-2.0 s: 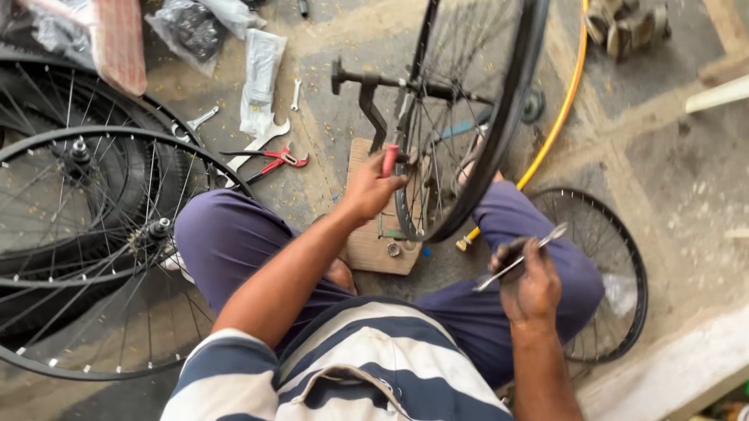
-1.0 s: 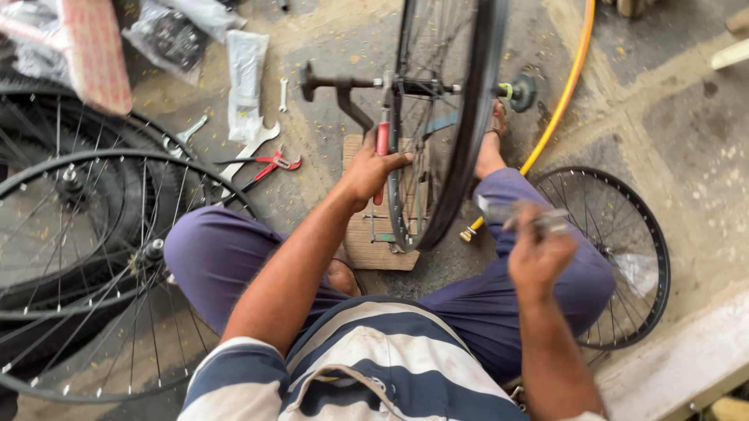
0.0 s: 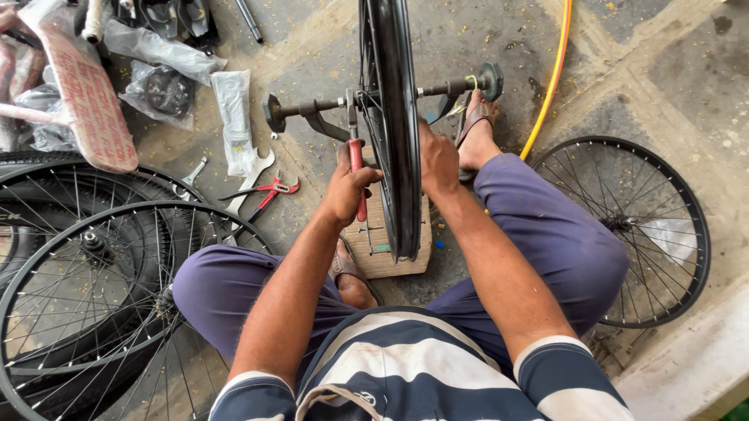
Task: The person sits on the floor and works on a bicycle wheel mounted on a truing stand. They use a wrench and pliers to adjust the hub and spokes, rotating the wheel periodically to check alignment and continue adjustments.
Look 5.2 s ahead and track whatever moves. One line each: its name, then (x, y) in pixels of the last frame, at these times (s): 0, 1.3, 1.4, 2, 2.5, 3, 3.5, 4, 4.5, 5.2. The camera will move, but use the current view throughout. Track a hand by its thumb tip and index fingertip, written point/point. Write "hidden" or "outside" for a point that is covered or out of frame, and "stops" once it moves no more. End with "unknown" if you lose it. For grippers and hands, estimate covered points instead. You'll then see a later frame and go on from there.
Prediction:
black spoked bicycle wheel: (391, 105) (391, 105) (391, 105) (391, 105) (403, 114) (416, 97) (412, 101) (395, 112) stops
red-handled pliers: (356, 152) (364, 150) (364, 149) (339, 205) (616, 350) (587, 373) (552, 401) outside (346, 176) (364, 149)
silver open-ended wrenches: hidden (417, 124) (415, 121) (471, 157) (706, 419) (644, 361) (618, 337) (530, 285) (525, 213) (463, 212)
left hand: (379, 171)/(364, 143) (385, 173)/(360, 134) (386, 172)/(360, 132) (363, 219)/(348, 191) (456, 226)/(381, 153) (395, 269)/(387, 237) (402, 259)/(391, 251) (492, 368)/(506, 290) (367, 203)/(351, 183) (382, 176)/(366, 151)
right hand: (396, 136)/(406, 112) (428, 134)/(427, 111) (430, 121)/(427, 106) (469, 198)/(465, 183) (678, 382)/(670, 347) (535, 322)/(555, 327) (600, 307)/(606, 316) outside/(504, 375) (500, 233)/(488, 226) (459, 218)/(449, 216)

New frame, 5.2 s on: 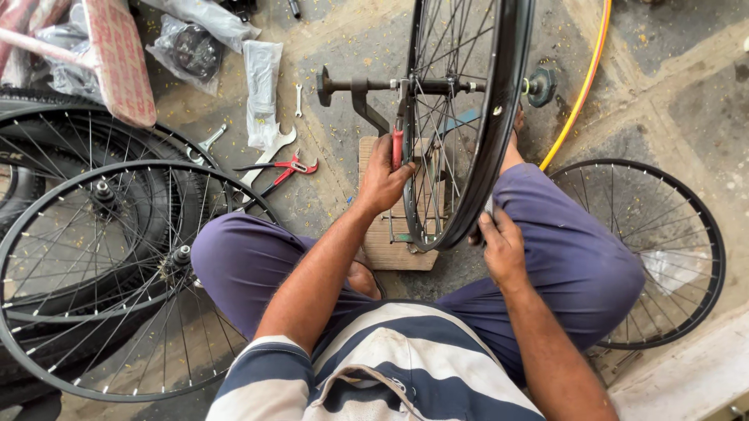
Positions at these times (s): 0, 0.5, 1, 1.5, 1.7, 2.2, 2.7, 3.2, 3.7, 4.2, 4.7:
black spoked bicycle wheel: (466, 94) (466, 94) (466, 94) (466, 94) (466, 94) (466, 94) (466, 94) (466, 94) (457, 94) (455, 102) (451, 149)
red-handled pliers: (398, 134) (393, 131) (386, 130) (388, 129) (388, 129) (389, 129) (390, 128) (386, 151) (371, 196) (409, 276) (705, 349)
silver open-ended wrenches: (488, 208) (486, 171) (483, 125) (474, 91) (466, 89) (472, 106) (493, 96) (516, 86) (522, 99) (524, 255) hidden
left hand: (413, 164)/(399, 137) (411, 158)/(399, 132) (400, 164)/(396, 143) (402, 165)/(395, 148) (402, 163)/(395, 146) (404, 161)/(396, 144) (405, 158)/(398, 145) (402, 175)/(398, 143) (390, 227)/(383, 197) (408, 305)/(404, 278) (427, 261)/(415, 240)
right hand: (484, 213)/(473, 211) (474, 176)/(466, 158) (491, 152)/(494, 130) (504, 95)/(502, 93) (492, 100)/(490, 97) (481, 123)/(481, 126) (473, 128)/(475, 134) (508, 126)/(525, 95) (473, 151)/(465, 134) (465, 321)/(484, 271) (694, 379)/(727, 378)

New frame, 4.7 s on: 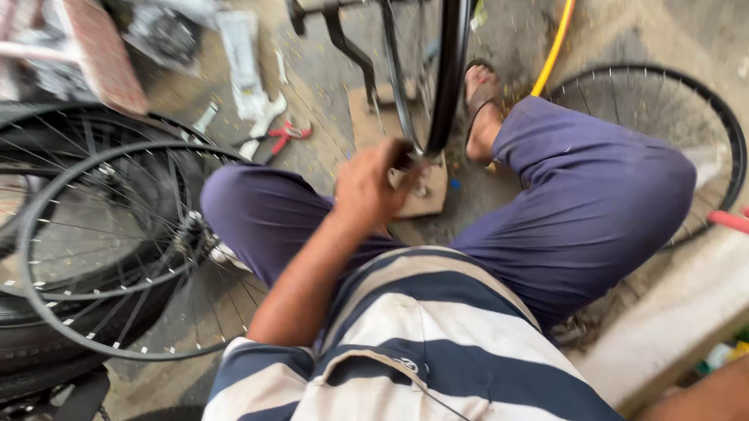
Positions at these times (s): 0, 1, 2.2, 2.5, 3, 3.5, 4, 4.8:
black spoked bicycle wheel: (427, 41) (440, 71) (482, 64) (486, 62) (482, 62) (478, 64) stops
round metal spoke key: hidden hidden (481, 160) (461, 140) (456, 142) (450, 135) (435, 146) (437, 147)
left hand: (424, 167)/(409, 149) (423, 179)/(419, 158) (427, 121)/(428, 113) (429, 118)/(429, 109) (430, 118)/(432, 111) (431, 119)/(432, 112) (430, 120)/(430, 110) (437, 146)/(427, 132)
right hand: (723, 251)/outside (694, 176)/(705, 168) (471, 158)/(475, 150) (457, 144)/(451, 129) (448, 144)/(441, 131) (455, 139)/(446, 130) (438, 143)/(436, 137) (446, 171)/(451, 160)

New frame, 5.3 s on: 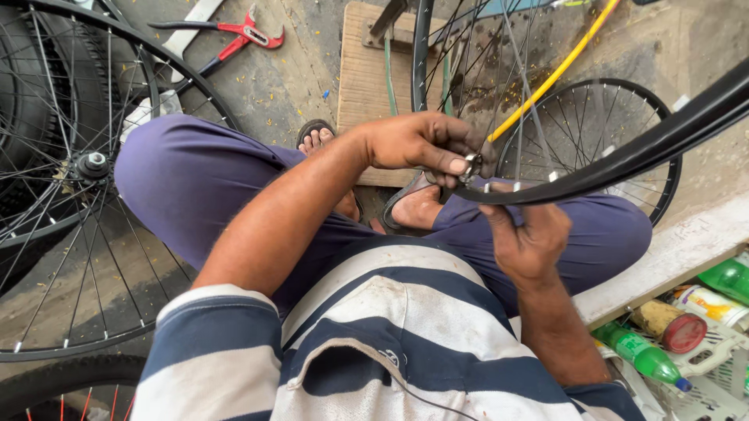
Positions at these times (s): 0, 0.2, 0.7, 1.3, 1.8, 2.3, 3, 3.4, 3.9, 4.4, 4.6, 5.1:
black spoked bicycle wheel: (556, 64) (554, 72) (557, 69) (556, 71) (549, 78) (550, 77) (555, 70) (553, 73) (555, 79) (550, 75) (559, 55) (575, 44)
round metal spoke key: (470, 166) (461, 163) (481, 169) (454, 148) (454, 135) (446, 138) (447, 137) (460, 128) (447, 137) hidden hidden hidden
left hand: (459, 170)/(487, 159) (472, 175)/(458, 151) (470, 176)/(499, 157) (456, 156)/(452, 126) (455, 101)/(452, 93) (454, 137)/(457, 114) (449, 128)/(445, 103) (460, 105)/(460, 93) (460, 124)/(468, 104) (454, 132)/(446, 97) (458, 151)/(454, 123) (473, 155)/(464, 117)
right hand: (483, 198)/(495, 188) (466, 194)/(476, 185) (488, 201)/(504, 189) (462, 148)/(467, 137) (456, 129)/(455, 117) (449, 139)/(451, 122) (448, 136)/(452, 112) (468, 124)/(468, 110) (444, 138)/(449, 125) (456, 166)/(466, 153) (445, 183)/(455, 166) (448, 185)/(467, 178)

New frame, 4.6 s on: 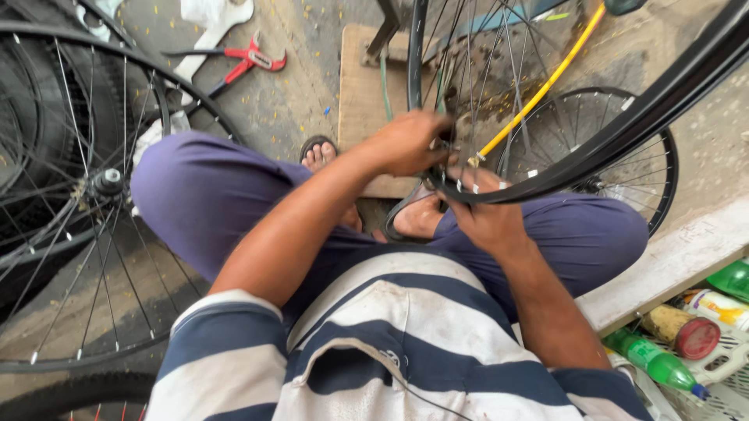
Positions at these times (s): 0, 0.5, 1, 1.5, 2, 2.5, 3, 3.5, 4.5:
black spoked bicycle wheel: (544, 64) (557, 53) (547, 65) (543, 77) (543, 86) (537, 87) (545, 83) (541, 83) (539, 88)
round metal spoke key: hidden hidden (453, 156) (449, 154) (445, 152) (449, 149) (445, 153) (440, 157) (434, 147)
left hand: (455, 159)/(450, 133) (469, 162)/(459, 126) (453, 170)/(447, 131) (449, 121)/(443, 107) (453, 126)/(447, 116) (448, 154)/(434, 132) (467, 129)/(467, 116) (460, 134)/(456, 120) (445, 115)/(438, 95)
right hand: (443, 189)/(451, 172) (446, 191)/(463, 183) (481, 154)/(480, 138) (429, 134)/(430, 115) (445, 150)/(444, 132) (453, 146)/(456, 125) (444, 129)/(441, 112) (448, 160)/(453, 141) (439, 141)/(442, 129)

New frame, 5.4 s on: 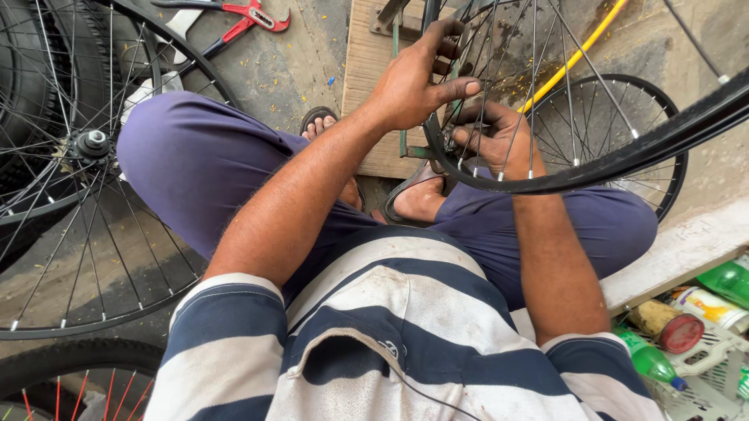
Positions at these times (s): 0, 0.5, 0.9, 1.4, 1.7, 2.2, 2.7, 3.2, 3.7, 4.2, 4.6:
black spoked bicycle wheel: (568, 64) (568, 63) (568, 58) (565, 58) (566, 57) (568, 61) (572, 54) (582, 31) outside (564, 45) (560, 60)
round metal spoke key: (452, 139) (448, 138) (452, 136) (448, 138) (456, 134) (450, 140) (480, 112) hidden hidden hidden (437, 129)
left hand: (481, 89)/(462, 19) (480, 89)/(460, 19) (481, 87)/(461, 17) (481, 87)/(459, 16) (483, 89)/(459, 15) (482, 91)/(459, 21) (478, 80)/(458, 23) (456, 79)/(457, 53) (444, 66)/(442, 42) (450, 79)/(452, 55) (458, 78)/(462, 51)
right hand: (456, 132)/(458, 116) (444, 148)/(452, 132) (454, 135)/(449, 119) (439, 144)/(453, 128) (463, 140)/(458, 119) (446, 148)/(445, 130) (481, 126)/(483, 106) (450, 130)/(442, 110) (409, 113)/(433, 101) (438, 128)/(433, 109) (435, 133)/(432, 113)

